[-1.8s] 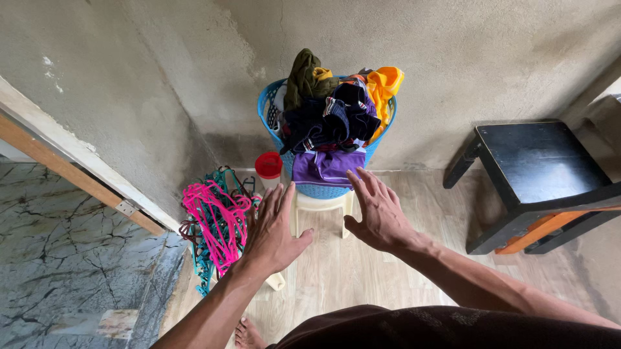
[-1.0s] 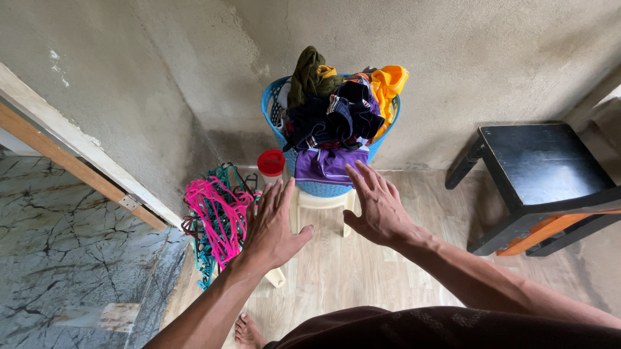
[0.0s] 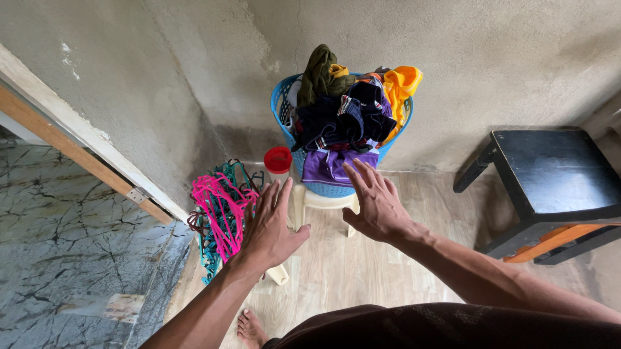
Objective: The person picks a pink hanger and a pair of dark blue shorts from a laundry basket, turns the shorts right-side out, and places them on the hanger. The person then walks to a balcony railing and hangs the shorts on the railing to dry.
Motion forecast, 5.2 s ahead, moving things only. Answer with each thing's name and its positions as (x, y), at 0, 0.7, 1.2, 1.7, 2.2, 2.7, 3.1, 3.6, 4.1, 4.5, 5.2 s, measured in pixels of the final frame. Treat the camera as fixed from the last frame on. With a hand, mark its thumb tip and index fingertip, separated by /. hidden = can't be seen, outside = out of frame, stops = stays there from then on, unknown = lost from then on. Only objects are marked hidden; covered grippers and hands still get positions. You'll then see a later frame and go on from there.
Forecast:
pink plastic hanger: hidden hidden hidden hidden (238, 204) (238, 204) (235, 206) (223, 202) (212, 186) (215, 176) (247, 147)
left hand: (308, 230)/(284, 177) (276, 237)/(248, 193) (239, 239)/(217, 205) (227, 236)/(211, 202) (222, 228)/(211, 194) (214, 229)/(205, 196) (211, 233)/(204, 200) (214, 233)/(205, 198) (220, 219)/(207, 182) (237, 202)/(222, 175) (249, 164)/(241, 140)
right hand: (345, 211)/(348, 163) (315, 213)/(312, 174) (272, 222)/(267, 202) (266, 222)/(264, 206) (264, 227)/(264, 213) (268, 231)/(269, 225) (261, 230)/(262, 221) (253, 216)/(251, 206) (245, 197)/(245, 184) (247, 182)/(250, 179) (288, 166)/(288, 166)

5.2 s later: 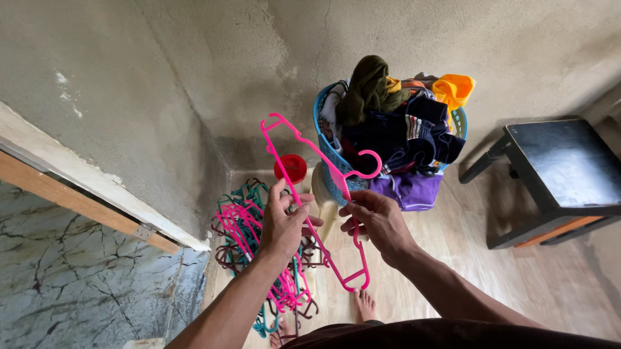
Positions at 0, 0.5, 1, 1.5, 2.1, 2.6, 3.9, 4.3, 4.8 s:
pink plastic hanger: (322, 197) (402, 170) (429, 167) (423, 142) (426, 129) (456, 108) (483, 103) (460, 114) (458, 90)
dark blue shorts with striped sides: (403, 136) (403, 136) (403, 136) (403, 136) (403, 136) (403, 136) (396, 135) (380, 121) (389, 130)
left hand: (306, 205)/(289, 175) (369, 192)/(345, 166) (363, 180)/(330, 161) (366, 152)/(330, 129) (378, 138)/(371, 127) (399, 128)/(394, 131) (388, 107)/(382, 110) (365, 84)/(361, 83) (391, 81)/(386, 81)
right hand: (351, 203)/(345, 200) (409, 164)/(399, 172) (430, 156)/(418, 163) (435, 132)/(420, 139) (436, 123)/(428, 140) (453, 106)/(442, 119) (438, 125)/(434, 120) (420, 143)/(412, 132) (432, 102)/(415, 104)

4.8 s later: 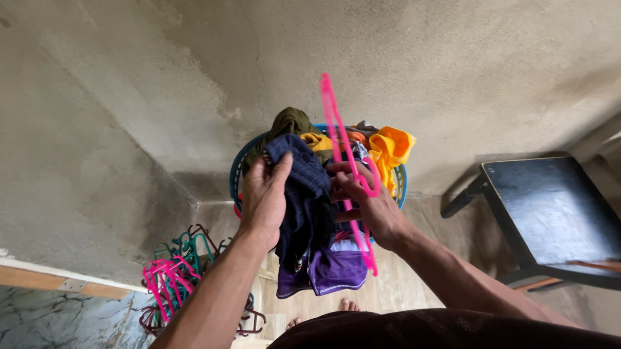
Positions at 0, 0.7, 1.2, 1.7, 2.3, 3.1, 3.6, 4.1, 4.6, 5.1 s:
pink plastic hanger: (349, 176) (341, 194) (373, 187) (319, 164) (343, 193) (331, 186) (334, 188) (323, 186) (341, 188) (321, 184)
dark blue shorts with striped sides: (303, 199) (319, 202) (322, 207) (334, 203) (335, 200) (287, 231) (210, 206) (279, 218) (289, 218) (286, 216)
left hand: (287, 154)/(290, 150) (340, 238)/(317, 186) (259, 194)/(271, 190) (335, 203)/(286, 155) (297, 167)/(298, 166) (208, 164)/(250, 170) (44, 132)/(85, 128) (248, 152)/(261, 144) (300, 168)/(299, 150) (280, 158)/(283, 145)
right hand: (341, 175)/(332, 170) (345, 185)/(344, 187) (395, 174)/(392, 168) (368, 157)/(363, 154) (371, 167)/(369, 166) (354, 150)/(346, 158) (373, 147)/(366, 150) (348, 174)/(354, 207) (369, 176)/(363, 180) (366, 184)/(364, 193)

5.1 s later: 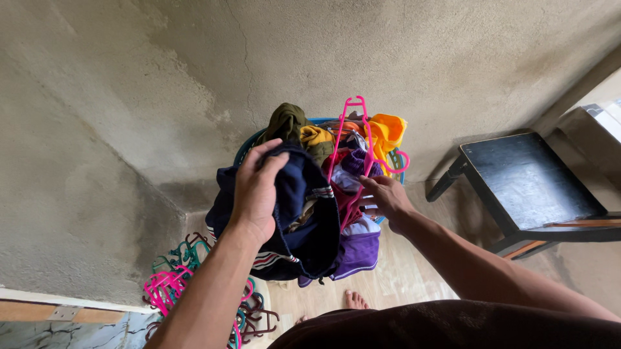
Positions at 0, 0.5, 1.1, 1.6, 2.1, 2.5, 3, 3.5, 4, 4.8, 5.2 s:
dark blue shorts with striped sides: (289, 215) (259, 221) (264, 238) (290, 228) (300, 219) (284, 220) (296, 208) (289, 217) (289, 218) (276, 216) (246, 219)
left hand: (284, 155)/(284, 142) (200, 148)/(226, 142) (230, 166)/(240, 154) (287, 207)/(280, 186) (240, 174)/(253, 167) (250, 135)/(262, 132) (278, 217)/(262, 181) (251, 181)/(270, 180) (237, 174)/(249, 178) (257, 175)/(245, 142) (205, 172)/(219, 124)
right hand: (363, 176)/(361, 186) (357, 186)/(376, 186) (278, 221)/(267, 202) (319, 157)/(291, 162) (342, 151)/(330, 145) (299, 204)/(289, 181) (332, 121)/(308, 130) (325, 140)/(306, 149) (328, 139)/(314, 139) (292, 176)/(282, 178) (276, 205)/(269, 196)

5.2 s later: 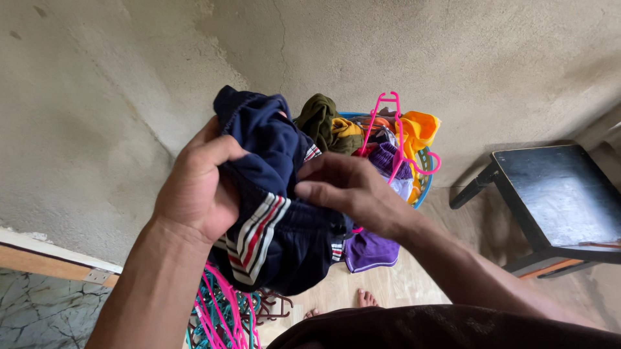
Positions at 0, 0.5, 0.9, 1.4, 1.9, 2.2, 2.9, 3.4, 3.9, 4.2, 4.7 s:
dark blue shorts with striped sides: (277, 199) (288, 187) (309, 191) (296, 203) (288, 207) (284, 205) (318, 227) (377, 274) (484, 318) (529, 331) (551, 305)
left hand: (245, 148)/(261, 105) (261, 166)/(234, 137) (237, 157)/(252, 142) (277, 193)/(291, 169) (242, 159)/(264, 153) (255, 161)/(270, 148) (278, 161)/(293, 156) (306, 221)/(315, 212) (492, 303)/(440, 252) (536, 300)/(491, 248) (590, 269)/(530, 209)
right hand: (306, 189)/(298, 180) (346, 123)/(330, 129) (345, 108)/(326, 125) (353, 124)/(340, 122) (341, 167)/(338, 161) (337, 162)/(328, 165) (343, 204)/(325, 194) (494, 219)/(492, 212) (565, 237)/(538, 240) (592, 272)/(551, 268) (603, 273)/(546, 256)

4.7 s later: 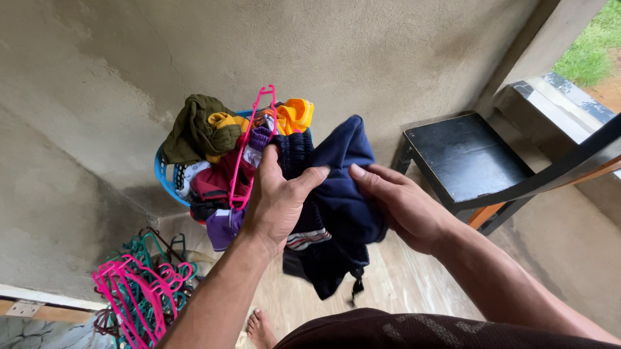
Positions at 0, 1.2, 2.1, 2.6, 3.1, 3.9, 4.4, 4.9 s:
dark blue shorts with striped sides: (332, 204) (322, 210) (343, 191) (312, 230) (352, 200) (320, 216) (342, 207) (336, 205)
left hand: (325, 167)/(304, 140) (341, 151)/(339, 145) (268, 165)/(284, 159) (331, 158)/(329, 156) (295, 215)/(298, 213) (299, 143)/(318, 145) (338, 221)/(315, 185) (279, 160)/(299, 152)
right hand: (356, 173)/(341, 175) (343, 208)/(336, 177) (405, 134)/(395, 136) (329, 201)/(322, 186) (364, 135)/(346, 138) (343, 190)/(330, 171) (374, 129)/(358, 135) (362, 196)/(359, 161)

